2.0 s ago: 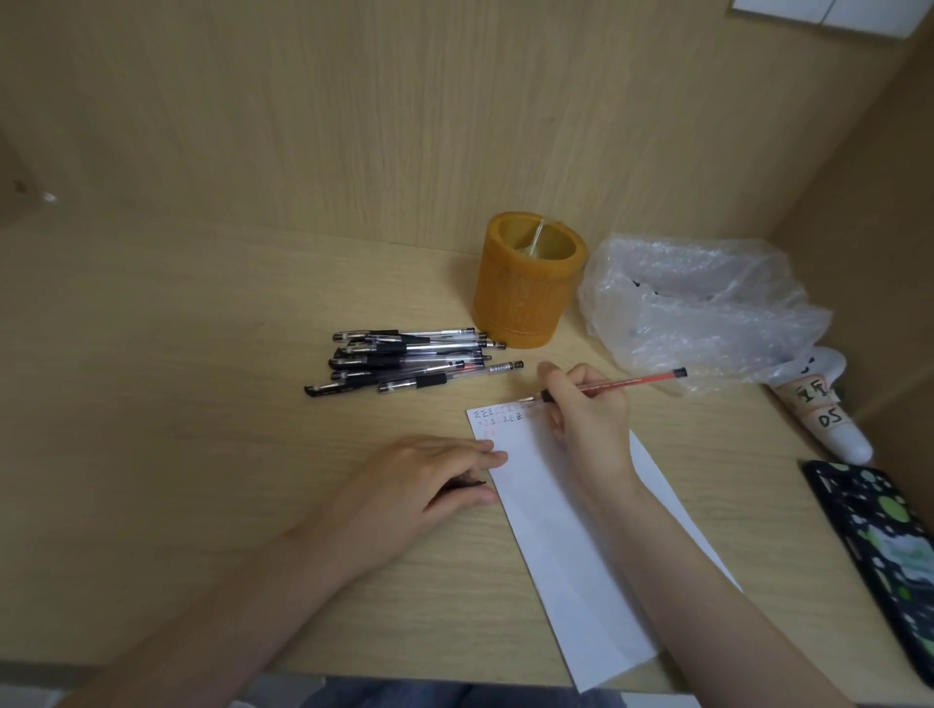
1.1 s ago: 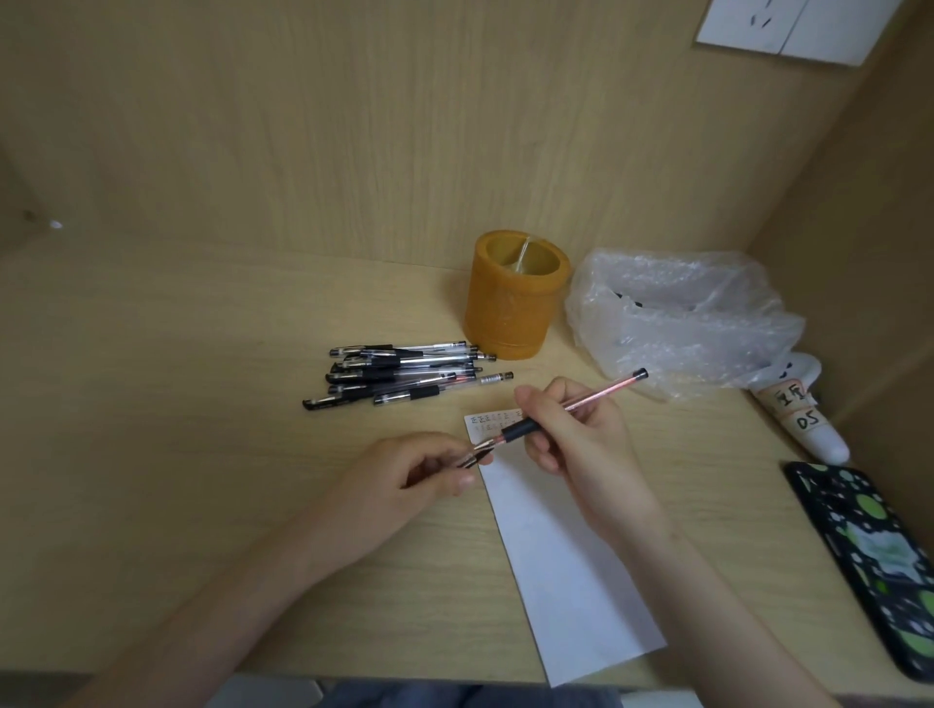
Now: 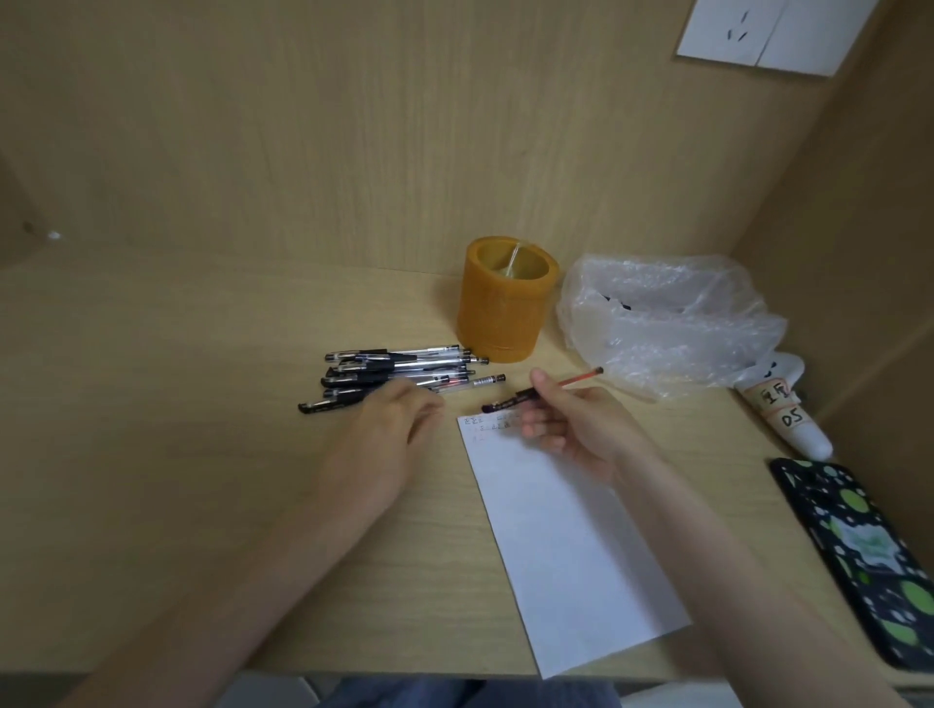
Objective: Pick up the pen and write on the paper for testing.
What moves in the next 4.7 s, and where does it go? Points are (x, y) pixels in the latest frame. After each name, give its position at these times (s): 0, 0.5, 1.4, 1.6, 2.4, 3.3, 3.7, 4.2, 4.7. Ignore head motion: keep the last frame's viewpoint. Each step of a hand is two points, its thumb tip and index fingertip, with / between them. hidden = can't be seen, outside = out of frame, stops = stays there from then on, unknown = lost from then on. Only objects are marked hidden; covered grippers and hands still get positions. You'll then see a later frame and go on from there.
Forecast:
red gel pen with black grip: (543, 390) (515, 389) (638, 458) hidden hidden (623, 434) stops
clear gel pen with white label: (455, 385) (441, 391) (453, 388) (497, 370) (559, 377) (542, 390) (544, 390) (543, 390) (557, 390)
left hand: (441, 408)/(444, 402) (408, 417)/(412, 397) (424, 397)/(414, 399) (457, 387)/(459, 383) (477, 454)/(487, 441) (495, 482)/(499, 451) stops
right hand: (528, 372)/(520, 408) (530, 377)/(518, 365) (614, 405)/(637, 409) (524, 397)/(534, 393) (532, 360)/(560, 378) (505, 391)/(517, 425) (509, 392)/(519, 425) (508, 395)/(519, 424) (518, 391)/(529, 415)

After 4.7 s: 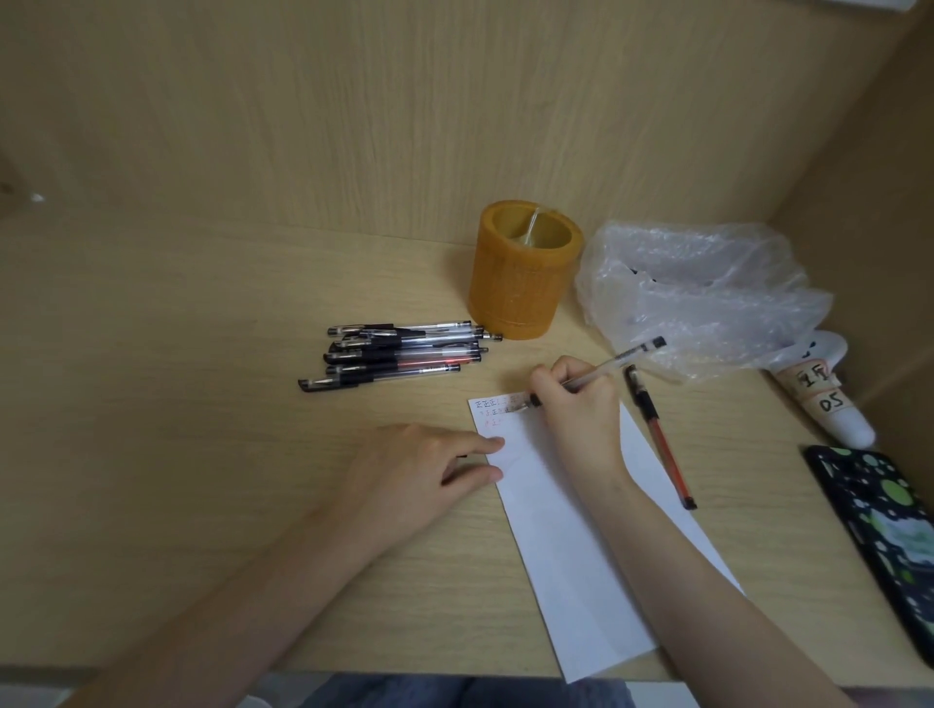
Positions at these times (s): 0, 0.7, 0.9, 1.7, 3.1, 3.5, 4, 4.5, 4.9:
clear gel pen with white label: (588, 377) (590, 395) (577, 400) (569, 396) hidden hidden hidden hidden hidden
black gel pen: (378, 377) (378, 377) (378, 377) (378, 377) (472, 363) (514, 381) (606, 347) (574, 374) (577, 381)
left hand: (507, 468)/(511, 434) (482, 434)/(485, 340) (493, 441)/(499, 336) (513, 419)/(505, 447) (467, 368)/(468, 358) (489, 384)/(488, 417) (498, 384)/(478, 388) (506, 477)/(520, 464) (504, 478)/(519, 466)
right hand: (535, 371)/(548, 399) (533, 378)/(561, 413) (522, 385)/(545, 414) (542, 393)/(522, 408) (506, 353)/(497, 368) (511, 355)/(514, 410) (598, 323)/(622, 353) (563, 348)/(518, 365) (516, 364)/(543, 409)

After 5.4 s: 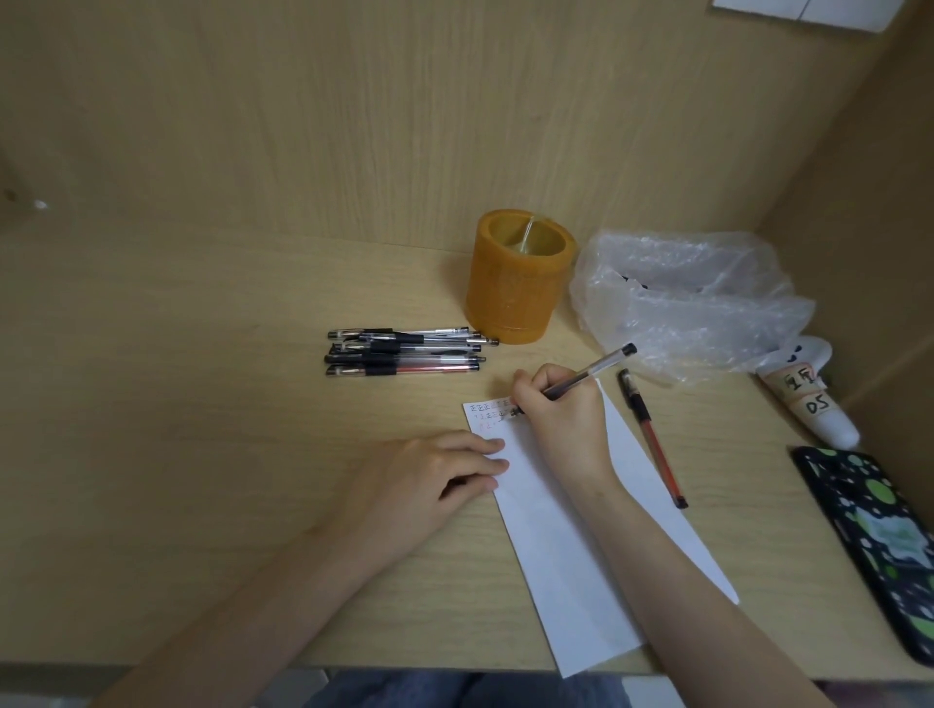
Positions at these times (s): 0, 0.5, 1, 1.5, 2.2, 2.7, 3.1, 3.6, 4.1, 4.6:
black gel pen: (569, 382) (571, 382) (571, 382) (606, 370) (542, 403) (547, 418) (636, 409) (618, 405) (636, 434) (636, 434)
red gel pen with black grip: (401, 369) (401, 369) (401, 369) (401, 369) (401, 369) (401, 369) (401, 369) (426, 382) (549, 395) (573, 413)
left hand: (502, 476)/(513, 464) (503, 480)/(511, 462) (504, 479)/(512, 463) (453, 427)/(482, 368) (491, 466)/(496, 358) (496, 444)/(484, 482) (415, 389)/(423, 379) (393, 388)/(394, 377) (497, 406)/(499, 414) (511, 421)/(494, 434)
right hand: (520, 376)/(528, 412) (518, 381)/(530, 411) (521, 385)/(536, 412) (547, 343)/(543, 360) (494, 410)/(496, 421) (509, 411)/(518, 455) (609, 392)/(640, 429) (600, 387)/(619, 409) (508, 376)/(496, 392) (514, 392)/(556, 411)

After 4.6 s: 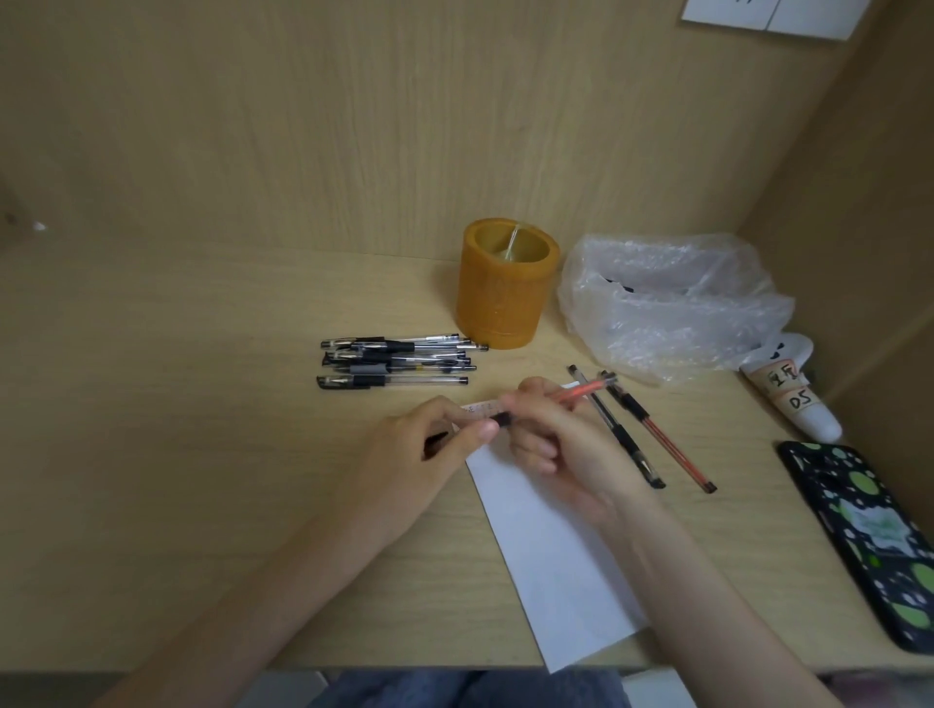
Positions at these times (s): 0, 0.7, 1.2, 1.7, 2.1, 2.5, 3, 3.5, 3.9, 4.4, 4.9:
red gel pen with black grip: (533, 409) (559, 383) (556, 382) (556, 381) (556, 382) (575, 378) (572, 375) (541, 401) (547, 407) (642, 389) (605, 401)
left hand: (496, 423)/(482, 436) (502, 481)/(505, 445) (503, 480)/(506, 446) (502, 480)/(505, 446) (502, 482)/(503, 447) (501, 481)/(503, 445) (451, 434)/(476, 386) (485, 452)/(469, 345) (500, 451)/(488, 484) (420, 389)/(428, 388) (364, 398)/(366, 383)
right hand: (501, 395)/(541, 412) (516, 378)/(527, 406) (517, 377)/(528, 407) (515, 380)/(523, 410) (513, 385)/(528, 412) (529, 363)/(548, 393) (541, 354)/(521, 376) (499, 401)/(497, 417) (508, 412)/(512, 435) (621, 381)/(641, 416) (604, 385)/(620, 408)

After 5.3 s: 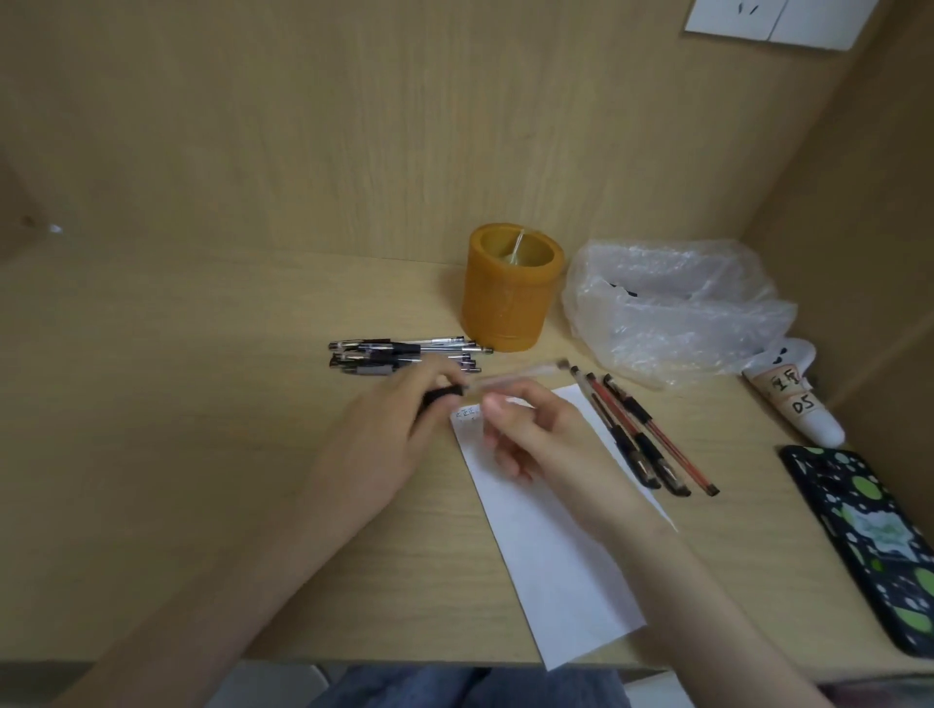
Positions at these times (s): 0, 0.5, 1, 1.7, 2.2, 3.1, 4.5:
clear gel pen with black grip: (489, 382) (579, 367) (563, 381) (565, 383) (567, 384) (565, 393) (637, 282)
gray retractable pen: (391, 369) (391, 369) (391, 369) (391, 369) (391, 369) (391, 369) (422, 368)
left hand: (460, 395)/(467, 383) (484, 415)/(478, 404) (508, 485)/(509, 452) (506, 483)/(509, 450) (506, 482)/(509, 447) (473, 438)/(480, 380) (388, 388)/(400, 363)
right hand: (486, 402)/(472, 394) (544, 342)/(558, 371) (503, 374)/(527, 406) (518, 381)/(525, 410) (517, 383)/(527, 414) (518, 378)/(547, 404) (681, 252)/(669, 268)

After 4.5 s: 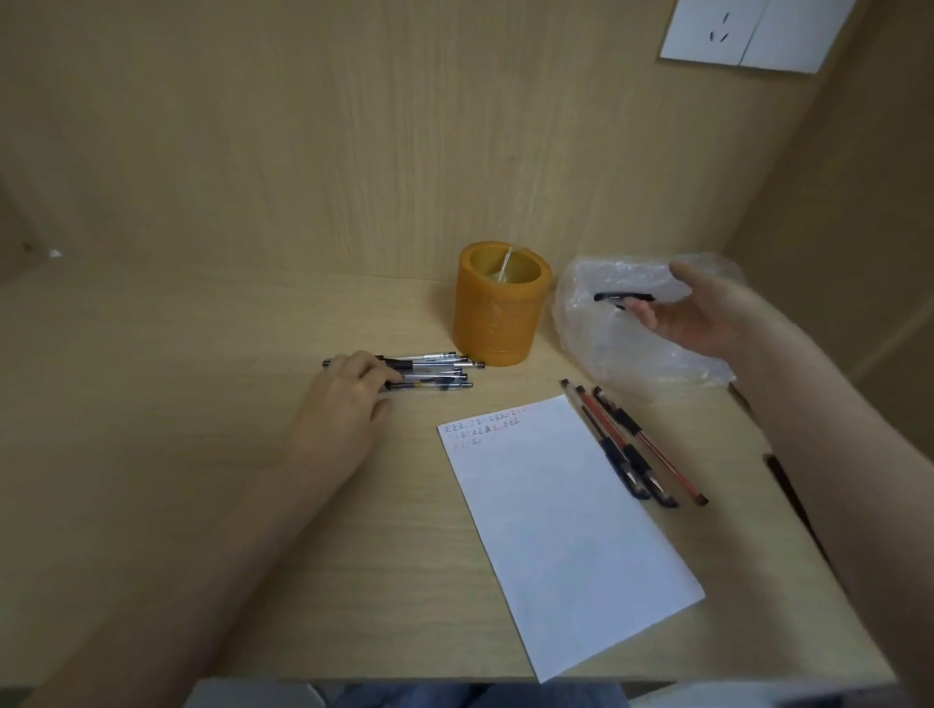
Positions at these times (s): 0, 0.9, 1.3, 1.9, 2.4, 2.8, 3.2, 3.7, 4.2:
gray retractable pen: (413, 385) (415, 401) (504, 398) (561, 424) (554, 391) stops
left hand: (381, 404)/(393, 380) (390, 411)/(395, 398) (481, 414)/(481, 396) (474, 487)/(488, 481) stops
right hand: (664, 267)/(653, 282) (485, 411)/(467, 419) (543, 343)/(508, 346) (566, 347)/(540, 342) (495, 384)/(513, 391) (479, 388)/(513, 422) (502, 396)/(511, 425) (502, 401)/(513, 426) (501, 404)/(512, 426)

